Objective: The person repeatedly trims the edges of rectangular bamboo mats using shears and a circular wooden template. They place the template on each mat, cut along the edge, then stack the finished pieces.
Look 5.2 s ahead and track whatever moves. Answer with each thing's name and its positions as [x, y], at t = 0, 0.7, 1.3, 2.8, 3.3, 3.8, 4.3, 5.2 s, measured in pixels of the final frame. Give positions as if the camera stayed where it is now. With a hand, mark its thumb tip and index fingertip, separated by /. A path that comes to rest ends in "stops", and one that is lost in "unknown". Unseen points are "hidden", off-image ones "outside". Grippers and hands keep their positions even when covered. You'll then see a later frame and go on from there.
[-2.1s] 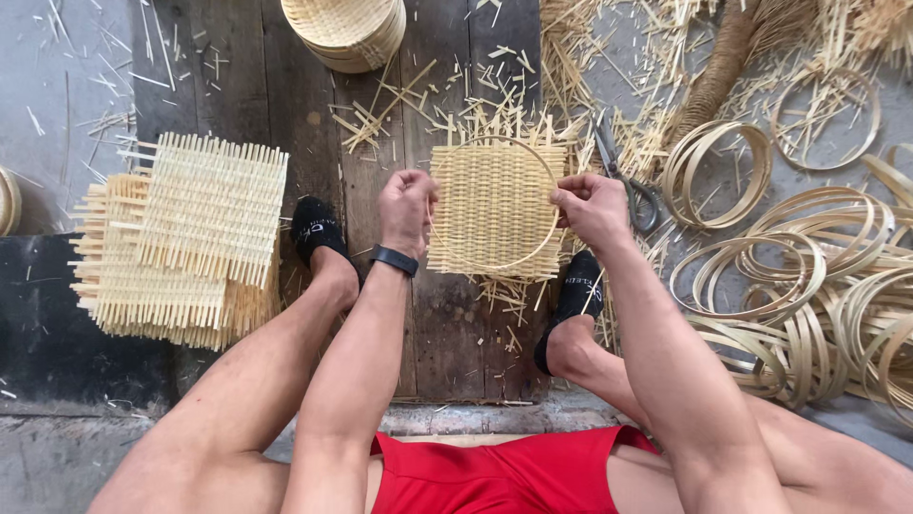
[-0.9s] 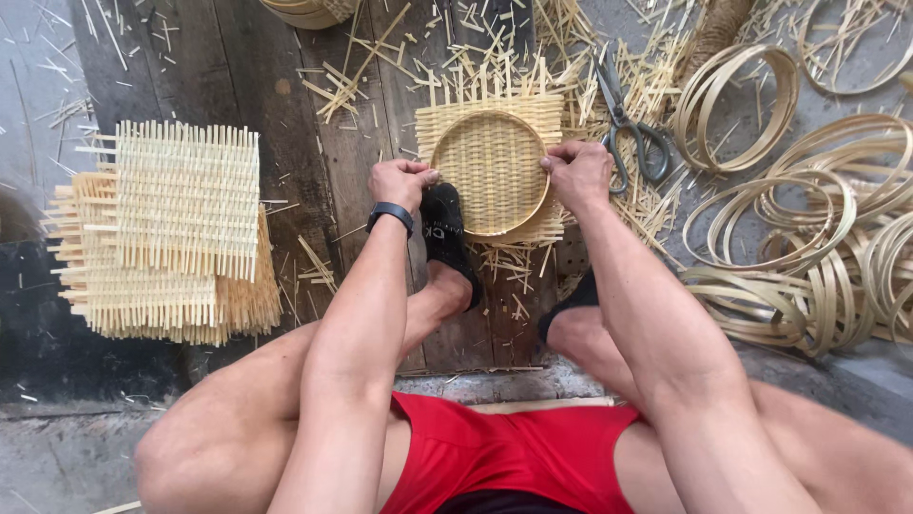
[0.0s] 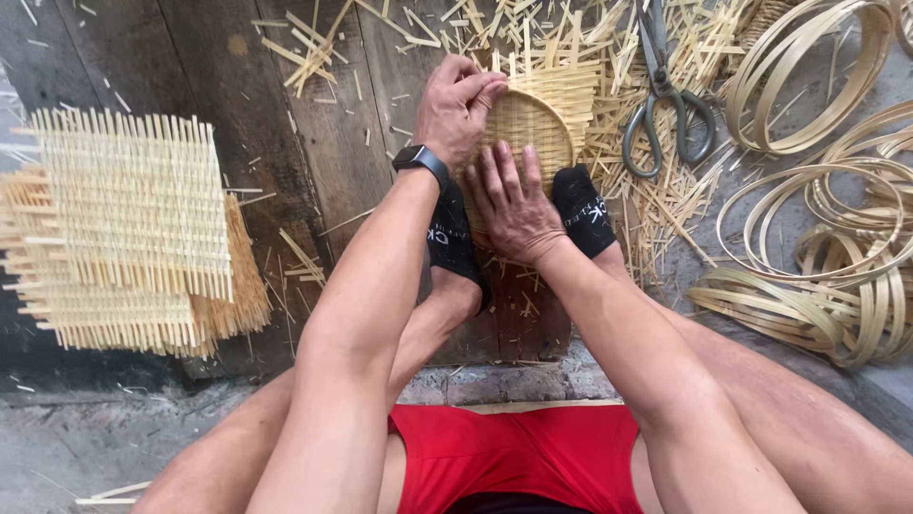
woven bamboo mat: [516, 154] [506, 161] [509, 163] [498, 150] [517, 161] [506, 174] [494, 163] [483, 153]
metal shears: [660, 86] [660, 86] [660, 86] [621, 161] [590, 132] [579, 126] [576, 126] [585, 119]
left hand: [498, 88]/[500, 82] [496, 90]/[494, 82] [493, 230]/[511, 219] [535, 192]/[504, 113] [535, 200]/[520, 117] [509, 218]/[532, 135] [522, 205]/[517, 127] [523, 199]/[508, 117]
right hand: [467, 225]/[467, 167] [540, 53]/[528, 62] [674, 162]/[696, 139] [612, 189]/[658, 171] [628, 150]/[652, 136] [614, 144]/[641, 127] [614, 134]/[631, 126] [616, 130]/[634, 116]

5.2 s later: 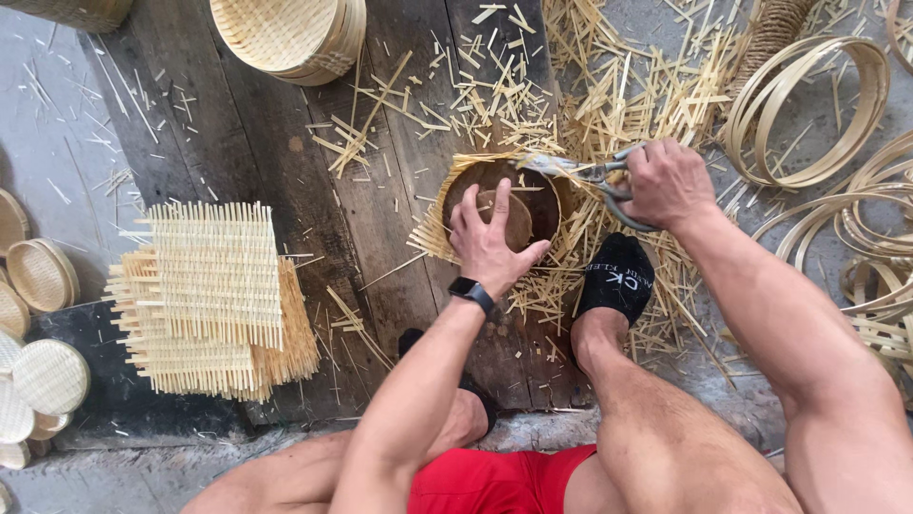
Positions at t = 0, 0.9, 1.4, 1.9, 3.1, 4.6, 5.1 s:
woven bamboo mat: [494, 211] [514, 211] [518, 219] [515, 218] [519, 226] [531, 230] [528, 230]
round wooden template: [499, 213] [516, 219] [517, 224] [514, 223] [517, 231] [527, 236] [525, 232]
metal shears: [592, 173] [584, 177] [576, 176] [587, 182] [578, 180] [668, 122] [668, 122]
left hand: [537, 249]/[513, 179] [542, 258]/[542, 193] [521, 272]/[556, 217] [544, 252]/[526, 187] [530, 275]/[549, 209] [513, 178]/[503, 175] [472, 227]/[467, 225]
right hand: [622, 180]/[639, 166] [616, 192]/[643, 164] [611, 189]/[633, 166] [602, 211]/[640, 160] [625, 174]/[637, 164] [570, 204]/[577, 204] [574, 227]/[582, 222]

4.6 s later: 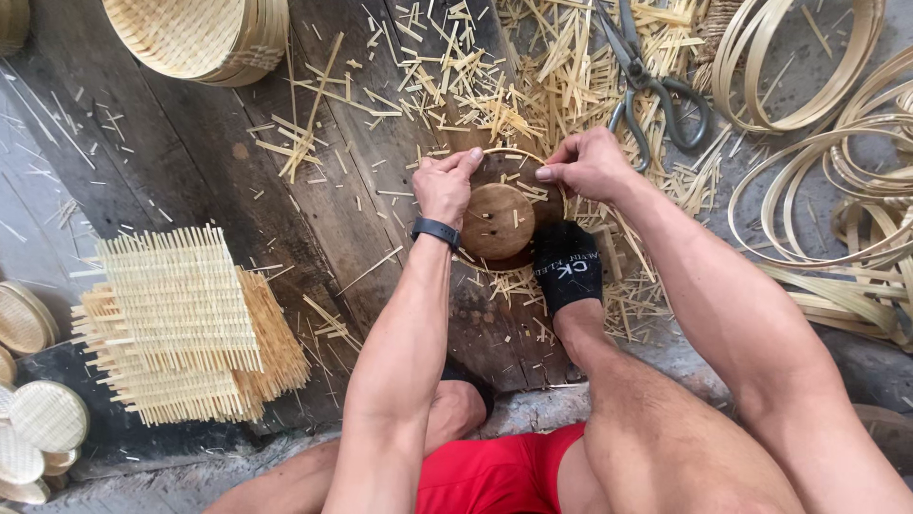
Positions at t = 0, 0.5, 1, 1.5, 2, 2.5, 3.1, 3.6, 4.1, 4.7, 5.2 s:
woven bamboo mat: [502, 208] [500, 209] [496, 190] [490, 189] [457, 186] [428, 183] outside outside [149, 2] stops
round wooden template: [501, 213] [499, 208] [495, 186] [490, 183] [508, 195] [562, 221] [571, 192] [575, 190] [566, 194] [462, 171] hidden
woven bamboo mat: [178, 301] [178, 301] [178, 301] [178, 301] [178, 301] [178, 301] [178, 301] [178, 301] [178, 301] [178, 301] [422, 189]
left hand: [478, 153]/[468, 150] [443, 210]/[439, 208] [446, 216]/[441, 209] [455, 224]/[456, 209] [412, 206]/[430, 190] [500, 183]/[463, 157] [245, 67]/[252, 43] [215, 37]/[215, 11] [276, 73]/[235, 36] [283, 235]/[204, 218] [444, 259]/[453, 218]
right hand: [541, 174]/[549, 172] [549, 198]/[557, 191] [548, 193]/[548, 193] [537, 201]/[561, 171] [528, 191]/[521, 169] [610, 211]/[571, 209] [617, 181]/[573, 174] [624, 175]/[580, 167] [612, 178]/[569, 175] [523, 179]/[522, 183] [536, 156]/[533, 151]

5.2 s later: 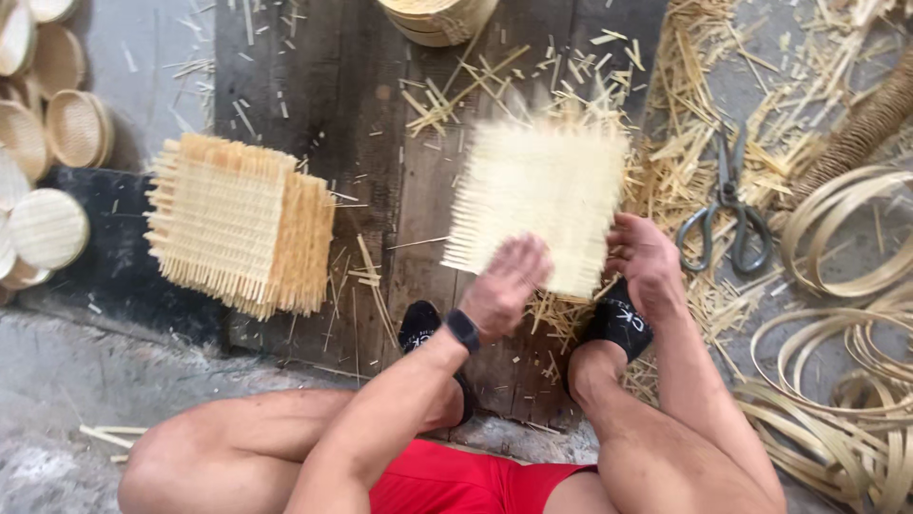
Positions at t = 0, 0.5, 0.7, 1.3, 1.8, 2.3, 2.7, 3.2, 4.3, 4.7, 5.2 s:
woven bamboo mat: [538, 204] [550, 219] [548, 221] stops
thin bamboo hoop: hidden hidden hidden [878, 247] outside [706, 363] [609, 426] [613, 221] [604, 328] [602, 344] [589, 303]
left hand: [509, 272]/[540, 241] [492, 216]/[485, 205] [487, 219]/[480, 210] [446, 210]/[422, 195] [458, 190]/[439, 167] [638, 262]/[660, 264] [583, 228]/[607, 287] [498, 202]/[518, 225] [550, 226]/[537, 258] [565, 243]/[539, 271] [512, 221]/[530, 251]
right hand: [625, 228]/[620, 223] [603, 236]/[614, 226] [602, 238]/[614, 229] [799, 265]/[840, 266] outside [839, 355]/[839, 306] [597, 341]/[612, 317] [785, 266]/[743, 249] [708, 257]/[668, 295] [678, 270]/[666, 315] [705, 250]/[674, 279]

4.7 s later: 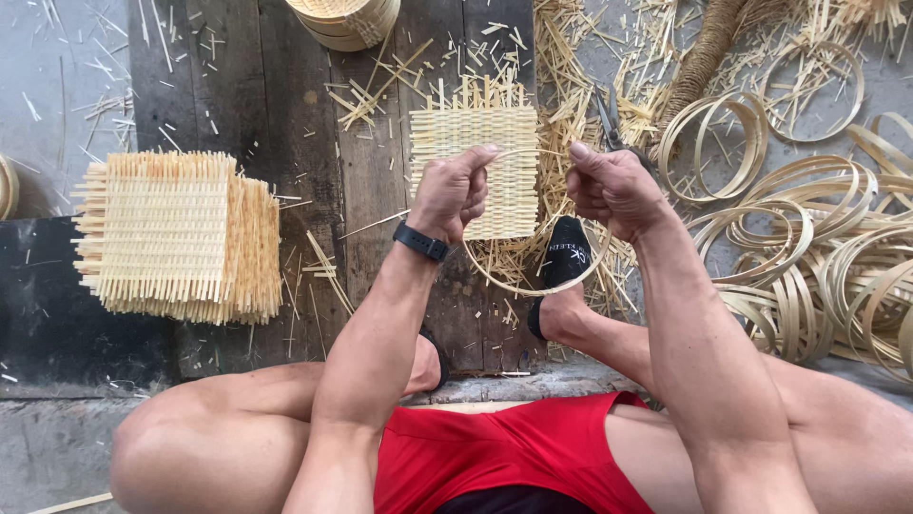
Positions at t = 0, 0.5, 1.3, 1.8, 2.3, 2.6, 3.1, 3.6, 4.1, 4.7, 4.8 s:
woven bamboo mat: [475, 171] [475, 171] [475, 171] [475, 171] [475, 171] [475, 171] [482, 164] [485, 158] [480, 172] [497, 162] [489, 179]
thin bamboo hoop: [536, 223] [520, 199] [481, 174] [477, 179] [477, 177] [478, 178] [482, 176] [485, 170] [481, 175] hidden hidden
left hand: [490, 148]/[474, 174] [445, 145]/[464, 170] [429, 164]/[425, 158] [427, 177]/[421, 170] [429, 178]/[421, 172] [430, 179]/[423, 174] [461, 129]/[459, 121] [474, 120]/[478, 119] [472, 122]/[472, 137] [487, 196]/[497, 191] [465, 227]/[474, 215]
right hand: [576, 145]/[577, 186] [592, 131]/[577, 161] [534, 164]/[541, 157] [529, 168]/[533, 159] [526, 166]/[529, 162] [526, 168]/[532, 162] [466, 214]/[471, 155] [467, 201]/[458, 165] [491, 117]/[487, 124] [643, 190]/[647, 189] [613, 192]/[632, 176]

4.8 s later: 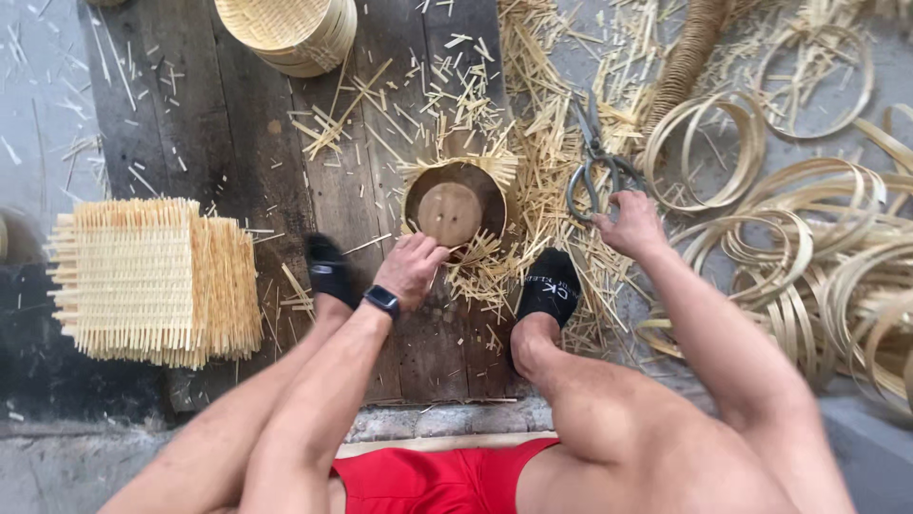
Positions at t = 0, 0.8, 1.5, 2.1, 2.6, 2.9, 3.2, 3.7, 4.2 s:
metal shears: [596, 154] [596, 171] [565, 216] [536, 188] stops
left hand: [436, 258]/[444, 246] [487, 214]/[430, 170] [489, 227]/[442, 172] [485, 242]/[466, 175] [479, 241]/[470, 172] [491, 230]/[447, 173] [495, 233]/[465, 170] [476, 251]/[488, 187] [486, 243]/[472, 176]
right hand: [594, 211]/[615, 192] [612, 192]/[622, 193] [563, 240]/[595, 221] [566, 195]/[588, 188] [569, 192]/[583, 191] [556, 200]/[581, 185] [564, 195]/[585, 184] stops

